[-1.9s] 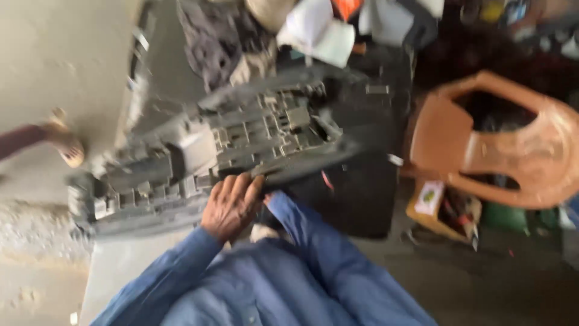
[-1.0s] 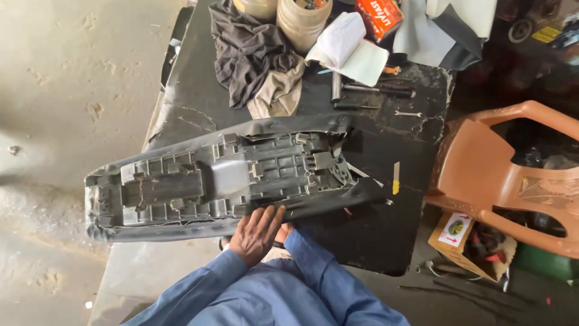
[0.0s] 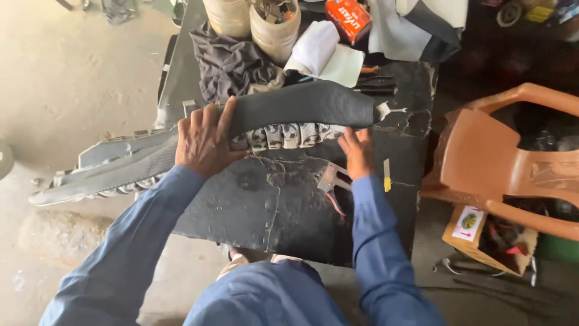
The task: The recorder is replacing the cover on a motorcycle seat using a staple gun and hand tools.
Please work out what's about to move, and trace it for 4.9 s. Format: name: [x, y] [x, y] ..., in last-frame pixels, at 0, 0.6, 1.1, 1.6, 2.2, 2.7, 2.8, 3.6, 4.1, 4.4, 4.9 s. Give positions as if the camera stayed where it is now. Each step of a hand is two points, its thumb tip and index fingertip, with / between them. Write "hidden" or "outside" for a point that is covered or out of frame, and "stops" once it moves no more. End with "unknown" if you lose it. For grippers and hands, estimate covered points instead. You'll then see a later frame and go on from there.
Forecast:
motorcycle seat with football-pattern cover: [213, 140] [209, 182] [188, 193] [189, 198] [203, 212] [205, 196] [212, 195] [224, 187] stops
left hand: [246, 155]/[229, 92] [225, 157]/[221, 118] [261, 188]/[247, 155] [261, 190]/[243, 141] [251, 147]/[238, 151] [262, 181]/[251, 164] [262, 184]/[256, 169] [266, 192]/[270, 191] [270, 194]/[268, 193] [275, 195]/[273, 195] [275, 196]/[272, 197]
right hand: [346, 126]/[353, 116] [333, 96]/[339, 120] [275, 187]/[274, 158] [257, 163]/[255, 136] [237, 135]/[254, 141] [284, 184]/[292, 156] [291, 188]/[297, 162] [302, 201]/[301, 188] [298, 186]/[298, 182] [289, 190]/[290, 184] [286, 193]/[289, 192]

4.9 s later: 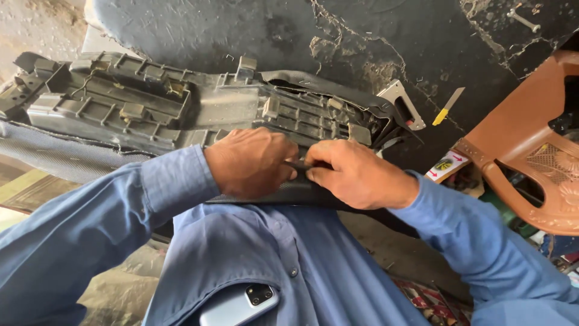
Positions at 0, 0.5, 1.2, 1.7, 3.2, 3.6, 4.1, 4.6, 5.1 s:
motorcycle seat with football-pattern cover: [206, 127] [207, 128] [206, 131] [203, 132] [195, 132] [195, 131] [198, 131] [200, 128] [186, 134]
left hand: [290, 171]/[281, 164] [294, 168]/[288, 164] [290, 183]/[294, 160] [293, 181]/[296, 162] [293, 184]/[293, 169] [286, 191]/[291, 181] [293, 163]/[294, 159] [293, 165]/[293, 152] [292, 147]/[292, 140]
right hand: [310, 177]/[312, 170] [314, 179]/[313, 170] [312, 181]/[313, 170] [310, 176]/[311, 168] [309, 181]/[313, 176] [308, 182]/[309, 178] [309, 178]/[312, 175] [315, 158]/[317, 150] [305, 159]/[303, 154]

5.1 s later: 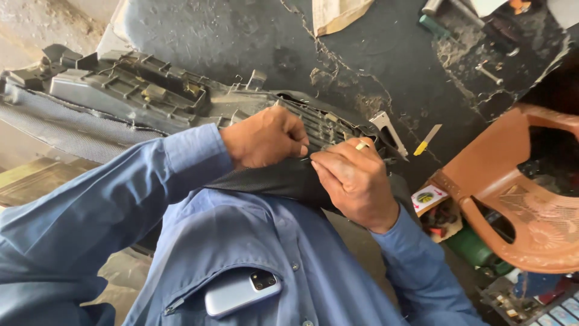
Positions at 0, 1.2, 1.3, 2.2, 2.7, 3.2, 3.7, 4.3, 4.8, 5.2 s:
motorcycle seat with football-pattern cover: [208, 122] [196, 132] [196, 134] [212, 122] [216, 122] [218, 120] [216, 118] [208, 119] stops
left hand: [302, 151]/[302, 145] [301, 143]/[307, 126] [302, 143]/[306, 126] [303, 155]/[307, 143] [308, 146]/[312, 135] [313, 141]/[306, 137] [311, 138]/[302, 137] [304, 141]/[304, 142] [311, 141]/[308, 136] [317, 162]/[321, 154]
right hand: [318, 160]/[317, 154] [309, 157]/[315, 151] [312, 158]/[311, 140] [319, 155]/[324, 148] [323, 146]/[326, 140] [325, 143]/[328, 137] [327, 150]/[326, 145] [318, 169]/[322, 161] [319, 159]/[317, 151] [334, 158]/[338, 156]

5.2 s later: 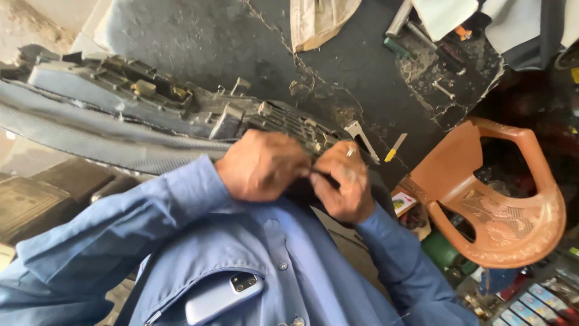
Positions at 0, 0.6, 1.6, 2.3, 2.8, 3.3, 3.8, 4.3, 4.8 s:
motorcycle seat with football-pattern cover: [194, 129] [213, 129] [242, 112] [209, 80] [222, 67] [210, 100] [199, 109] [198, 106] [195, 106]
left hand: [298, 172]/[302, 165] [281, 193]/[297, 185] [295, 162]/[294, 153] [308, 102]/[308, 79] [310, 70]/[307, 61] [316, 54]/[302, 43] [303, 48]/[287, 29] [299, 61]/[285, 43] [304, 47]/[285, 23]
right hand: [314, 168]/[318, 166] [304, 146]/[304, 144] [334, 155]/[341, 139] [323, 116]/[337, 104] [353, 84]/[363, 83] [328, 55]/[341, 54] [283, 115]/[311, 81] [280, 108]/[309, 73] [302, 68]/[311, 57]

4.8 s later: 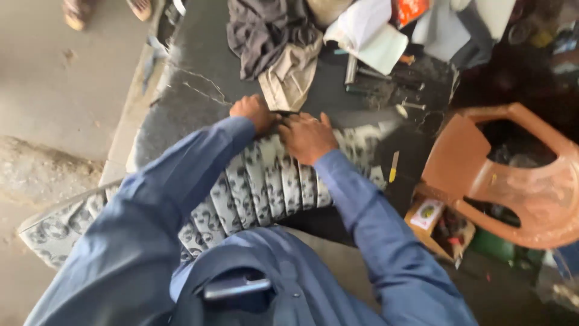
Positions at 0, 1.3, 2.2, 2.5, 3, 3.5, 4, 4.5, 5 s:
motorcycle seat with football-pattern cover: [217, 190] [212, 200] [237, 146] [236, 142] [224, 147] [222, 147] [213, 144] [221, 138] [245, 147]
metal staple gun with red handle: [348, 164] [348, 164] [348, 164] [353, 179] [330, 213] [317, 189] [306, 188] [331, 188] [340, 201]
left hand: [281, 119]/[262, 109] [303, 191]/[293, 169] [289, 188]/[285, 179] [295, 189]/[294, 174] [292, 194]/[295, 181] [283, 195]/[292, 176] [279, 191]/[288, 174] [279, 184]/[287, 171] [269, 155]/[261, 130]
right hand: [281, 134]/[286, 124] [297, 166]/[307, 166] [373, 177]/[383, 175] [338, 190]/[365, 177] [331, 221]/[324, 207] [309, 197]/[318, 208] [296, 202]/[307, 209] [334, 180]/[362, 157] [365, 153]/[389, 162]

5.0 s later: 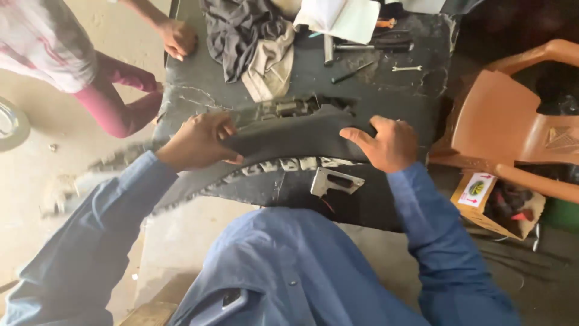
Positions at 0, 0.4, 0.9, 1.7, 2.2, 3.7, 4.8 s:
motorcycle seat with football-pattern cover: [217, 149] [258, 159] [256, 162] [271, 160] [279, 154] [259, 166] [203, 167]
metal staple gun with red handle: [335, 184] [335, 184] [335, 184] [335, 184] [335, 184] [335, 184] [326, 169]
left hand: [241, 152]/[231, 131] [296, 119]/[290, 123] [295, 115]/[283, 127] [312, 109]/[297, 127] [317, 112]/[315, 110] [277, 133]/[283, 122] [292, 172]/[295, 153]
right hand: [343, 129]/[376, 133] [337, 118]/[365, 117] [336, 119]/[363, 109] [349, 110]/[373, 102] [296, 186]/[323, 155] [277, 105]/[288, 111] [318, 184]/[325, 180]

